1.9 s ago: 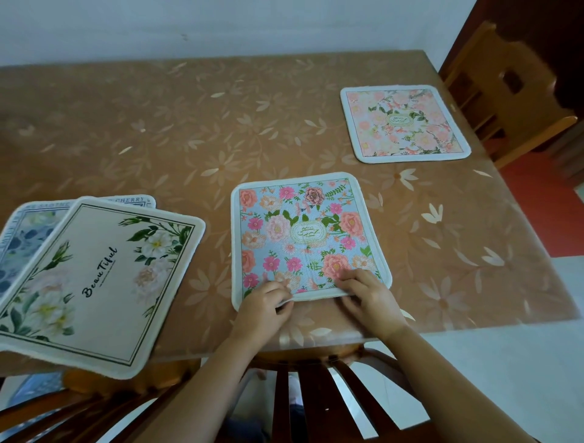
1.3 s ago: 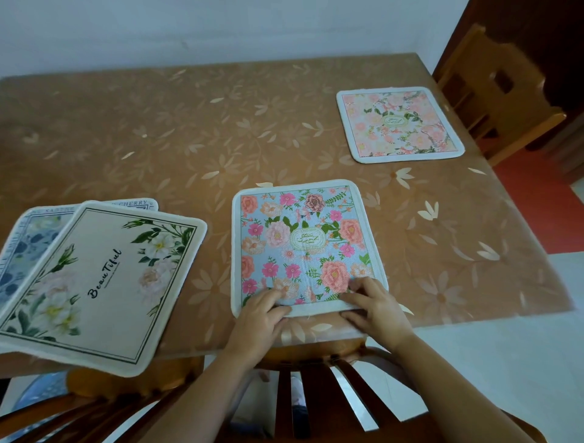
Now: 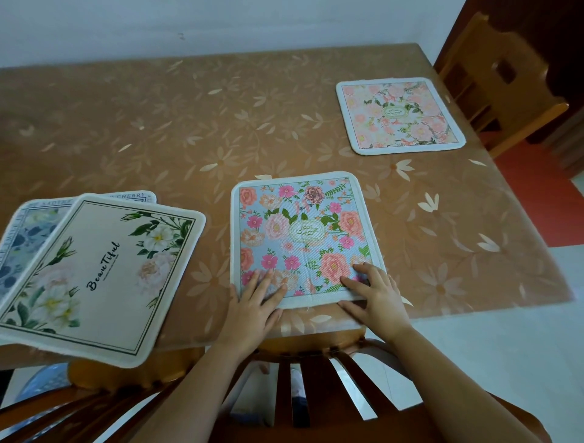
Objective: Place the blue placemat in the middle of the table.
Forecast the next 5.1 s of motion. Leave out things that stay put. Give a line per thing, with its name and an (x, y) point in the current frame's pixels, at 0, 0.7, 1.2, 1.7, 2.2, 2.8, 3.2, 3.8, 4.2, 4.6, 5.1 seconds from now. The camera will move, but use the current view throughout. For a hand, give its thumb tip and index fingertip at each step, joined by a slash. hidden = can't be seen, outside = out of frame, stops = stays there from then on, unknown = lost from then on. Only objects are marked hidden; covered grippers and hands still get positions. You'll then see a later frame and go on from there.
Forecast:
light blue placemat with pink roses: (307, 231) (307, 231) (290, 231) (282, 239) (283, 248) (313, 255) (320, 237) (283, 191) (281, 167) (299, 143) (306, 227)
left hand: (276, 315)/(282, 290) (302, 298)/(303, 289) (260, 280)/(265, 271) (271, 286)/(273, 283) (297, 280)/(299, 276) (307, 264)/(312, 260) (301, 226)/(304, 223) (195, 115)/(200, 105) (207, 83)/(212, 75) (234, 144)/(236, 132) (262, 297)/(263, 291)
right hand: (341, 303)/(343, 280) (344, 286)/(348, 275) (336, 277)/(334, 267) (294, 285)/(290, 276) (302, 285)/(304, 282) (361, 267)/(369, 265) (349, 246)/(354, 240) (366, 141)/(372, 136) (366, 100)/(368, 99) (366, 132)/(367, 126) (355, 278)/(357, 273)

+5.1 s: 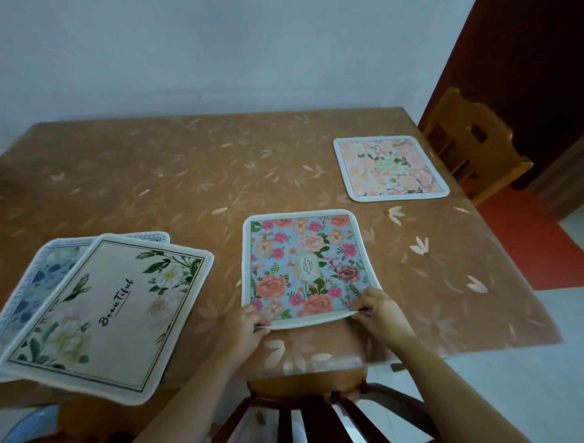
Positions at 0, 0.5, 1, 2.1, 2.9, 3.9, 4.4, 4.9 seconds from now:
light blue placemat with pink roses: (308, 267) (306, 277) stops
left hand: (266, 334)/(266, 329) (260, 349)/(260, 344) (260, 351)/(259, 343) (267, 351)/(259, 349) (300, 322)/(288, 291) (293, 249)/(286, 230) (290, 288)/(283, 267) (293, 326)/(283, 308)
right hand: (354, 316)/(355, 312) (352, 342)/(351, 335) (353, 342)/(353, 331) (357, 345)/(360, 331) (312, 324)/(324, 288) (304, 242)/(314, 220) (309, 277)/(322, 252) (301, 319)/(314, 288)

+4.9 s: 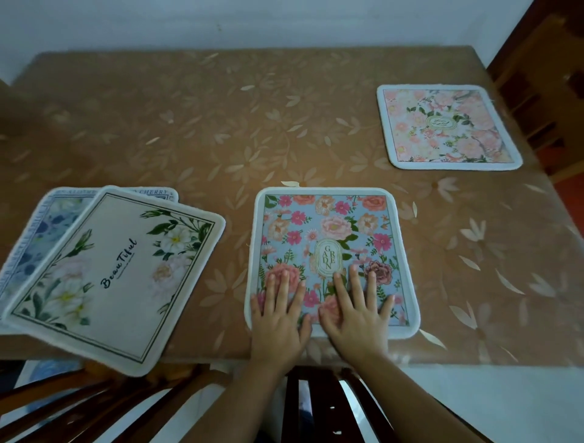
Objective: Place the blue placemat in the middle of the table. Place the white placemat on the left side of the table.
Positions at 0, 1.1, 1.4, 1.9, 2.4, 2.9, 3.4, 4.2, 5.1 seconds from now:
white floral placemat with 'Beautiful' text: (120, 268) (120, 268) (120, 268) (120, 268) (120, 268) (120, 268) (112, 267) (1, 273) outside
left hand: (310, 312)/(299, 289) outside outside outside (28, 338)/(30, 310) (67, 349)/(72, 312) (58, 344)/(59, 324) outside outside
right hand: (320, 306)/(338, 271) outside/(121, 389) outside outside (46, 331)/(67, 291) (70, 345)/(93, 307) (74, 356)/(87, 325) outside outside

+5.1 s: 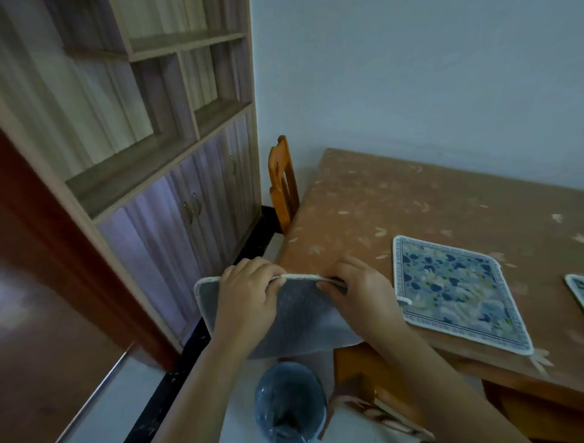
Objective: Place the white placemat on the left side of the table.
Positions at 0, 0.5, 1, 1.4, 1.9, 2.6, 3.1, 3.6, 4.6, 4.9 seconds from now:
white floral placemat with 'Beautiful' text: (297, 313) (224, 253) (241, 194) (280, 165) (309, 171) (362, 150) (358, 149) (399, 133) (373, 185) (373, 186)
left hand: (279, 277)/(283, 279) (204, 209)/(208, 213) (225, 151)/(227, 152) (269, 122)/(269, 124) (328, 121)/(329, 122) (362, 126)/(362, 127) (370, 128)/(371, 131) (413, 106)/(414, 108) (339, 185)/(343, 183) (337, 188)/(342, 184)
right hand: (319, 280)/(325, 279) (239, 215)/(238, 213) (250, 162)/(251, 158) (284, 134)/(283, 131) (335, 133)/(334, 130) (362, 139)/(362, 137) (367, 141)/(369, 142) (414, 119)/(415, 120) (334, 196)/(337, 193) (338, 197)/(338, 193)

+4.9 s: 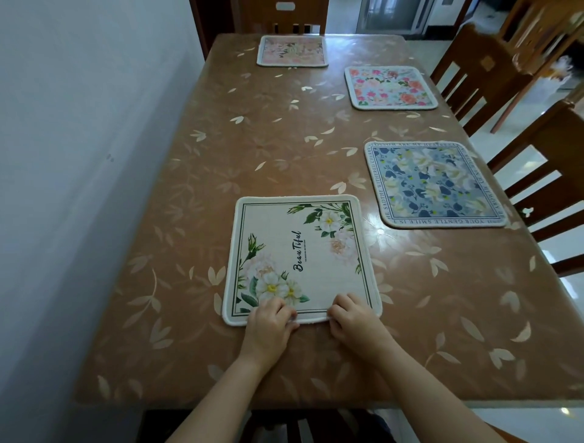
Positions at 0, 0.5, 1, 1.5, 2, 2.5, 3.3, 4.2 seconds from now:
white floral placemat with 'Beautiful' text: (299, 254) (300, 254) (296, 267) (287, 273) (274, 281) (256, 291) (315, 287) (313, 260)
left hand: (295, 331)/(291, 319) (299, 324)/(296, 323) (304, 338)/(302, 337) (277, 339)/(277, 336) (265, 353)/(266, 356) (230, 350)/(229, 353) (228, 257)/(232, 265) (256, 332)/(256, 332)
right hand: (337, 322)/(339, 322) (345, 325)/(342, 320) (327, 345)/(327, 345) (336, 345)/(330, 340) (311, 341)/(312, 339) (287, 343)/(287, 340) (393, 269)/(401, 266) (349, 326)/(349, 326)

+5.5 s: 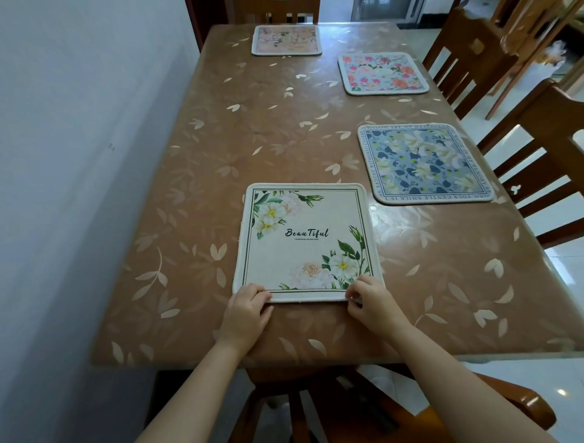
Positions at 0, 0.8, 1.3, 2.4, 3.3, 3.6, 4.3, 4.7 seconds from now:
white floral placemat with 'Beautiful' text: (307, 236) (303, 254) stops
left hand: (266, 310)/(267, 299) (256, 333)/(260, 323) (257, 335)/(259, 331) (254, 339)/(257, 334) (255, 339)/(260, 335) (260, 338)/(261, 334) (295, 287)/(289, 257) (282, 242)/(276, 218)
right hand: (355, 301)/(351, 299) (355, 321)/(350, 321) (358, 324)/(355, 322) (358, 331)/(354, 328) (354, 325)/(353, 323) (354, 331)/(353, 327) (297, 290)/(301, 256) (301, 239)/(307, 212)

